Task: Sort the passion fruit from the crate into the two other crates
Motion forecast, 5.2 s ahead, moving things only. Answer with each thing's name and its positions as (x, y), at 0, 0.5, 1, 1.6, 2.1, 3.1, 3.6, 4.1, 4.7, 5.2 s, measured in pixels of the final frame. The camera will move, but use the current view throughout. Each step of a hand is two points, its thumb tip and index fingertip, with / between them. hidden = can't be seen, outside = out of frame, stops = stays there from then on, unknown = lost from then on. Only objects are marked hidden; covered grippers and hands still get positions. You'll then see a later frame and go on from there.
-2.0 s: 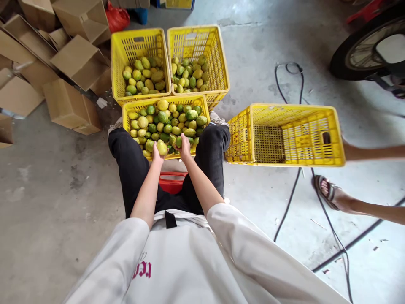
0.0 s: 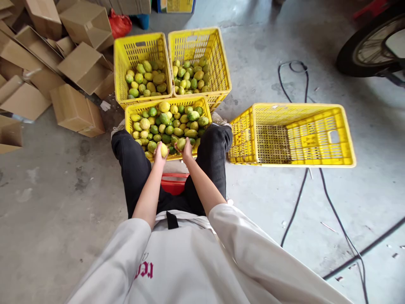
right hand: (185, 132)/(180, 140) (181, 133)/(178, 139) (179, 132)/(179, 137) (174, 134)/(177, 138) (183, 131)/(179, 138) (179, 135)/(177, 139) (184, 132)/(186, 136) stops

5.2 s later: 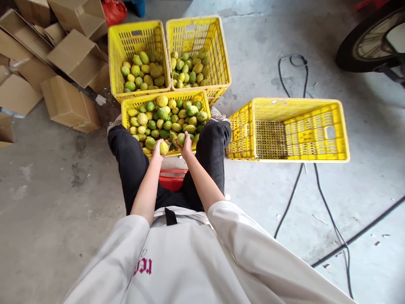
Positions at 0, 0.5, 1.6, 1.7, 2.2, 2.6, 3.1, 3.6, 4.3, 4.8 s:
right hand: (184, 126)/(180, 135) (181, 129)/(178, 135) (175, 132)/(175, 135) (178, 130)/(174, 136) (172, 134)/(177, 134) (179, 127)/(179, 133) (176, 131)/(174, 138) (171, 133)/(175, 136) (172, 131)/(176, 132) (182, 137)/(176, 138)

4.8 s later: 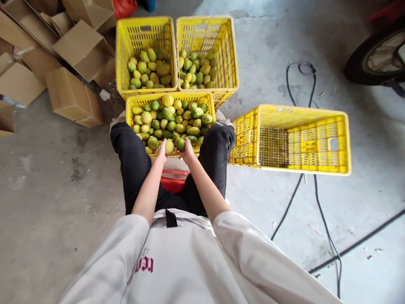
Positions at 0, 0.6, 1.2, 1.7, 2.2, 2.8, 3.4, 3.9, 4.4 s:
small olive-green passion fruit: hidden hidden hidden hidden hidden hidden hidden (172, 138) (184, 142)
left hand: (165, 139)/(171, 138) (163, 139)/(166, 140) (181, 101)/(175, 90) (197, 146)/(193, 142) (192, 146)/(184, 142) (170, 145)/(166, 144) (151, 137)/(149, 134) (159, 146)/(164, 148) (157, 151)/(160, 141)
right hand: (185, 138)/(179, 139) (203, 113)/(197, 111) (208, 114)/(202, 112) (187, 130)/(185, 129) (182, 130)/(182, 129) (163, 136)/(162, 135) (156, 138)/(157, 137) (164, 140)/(169, 138) (185, 128)/(186, 139)

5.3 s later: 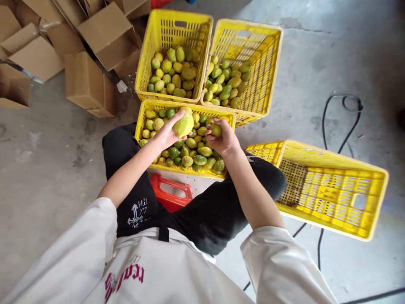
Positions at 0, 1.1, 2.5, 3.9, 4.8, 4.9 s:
large yellow-green passion fruit: (183, 123) (183, 119) (164, 124) (175, 123) stops
small olive-green passion fruit: (215, 130) (206, 124) (204, 122) (207, 126) (206, 120) (209, 119)
left hand: (184, 109)/(190, 118) (182, 104)/(190, 113) (163, 104)/(168, 116) (175, 111)/(176, 114) (174, 110)/(180, 112) (174, 109)/(176, 113)
right hand: (211, 115)/(213, 121) (213, 112)/(211, 114) (212, 111)/(208, 113) (209, 114)/(207, 118) (217, 109)/(211, 110) (215, 110)/(210, 112)

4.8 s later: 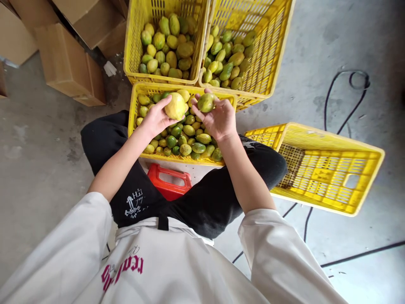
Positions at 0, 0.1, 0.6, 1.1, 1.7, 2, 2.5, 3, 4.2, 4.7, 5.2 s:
left hand: (170, 93)/(176, 96) (169, 92)/(171, 96) (160, 89)/(171, 93) (170, 95)/(171, 97) (173, 94)/(176, 98) (170, 95)/(175, 95) (172, 96)/(174, 99) (162, 95)/(177, 93) (168, 95)/(173, 90) (170, 96)/(174, 99) (165, 91)/(177, 95)
right hand: (218, 89)/(211, 91) (216, 90)/(210, 94) (217, 91)/(209, 94) (213, 89)/(206, 100) (208, 93)/(206, 97) (214, 92)/(205, 93) (203, 99)/(205, 98) (209, 95)/(203, 96) (209, 93)/(204, 96) (204, 96)/(205, 103) (206, 101)/(205, 96)

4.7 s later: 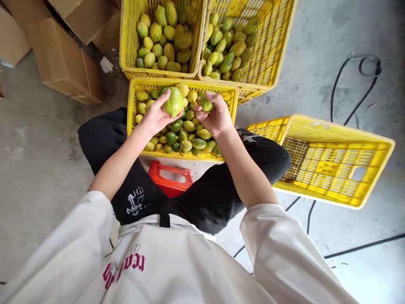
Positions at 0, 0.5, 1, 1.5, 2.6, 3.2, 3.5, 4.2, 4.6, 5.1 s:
large yellow-green passion fruit: (173, 101) (169, 102) (167, 101) (169, 97) (165, 101) stops
small olive-green passion fruit: (207, 102) (198, 95) (208, 102) (209, 92) (206, 99) (206, 93) (207, 98) (204, 96) (208, 95) (201, 95)
left hand: (168, 91)/(172, 94) (162, 86)/(175, 90) (160, 87)/(166, 83) (159, 83)/(168, 83) (155, 82)/(169, 80) (158, 81)/(165, 76) (161, 80)/(172, 83) (163, 86)/(167, 80) (151, 81)/(170, 78) (165, 88)/(165, 88)
right hand: (203, 89)/(204, 97) (205, 94)/(204, 89) (204, 89)/(204, 95) (223, 76)/(207, 84) (207, 91)/(206, 92) (215, 82)/(204, 89) (205, 87)/(204, 91) (210, 83)/(203, 87) (213, 85)/(208, 82) (206, 84)/(202, 85)

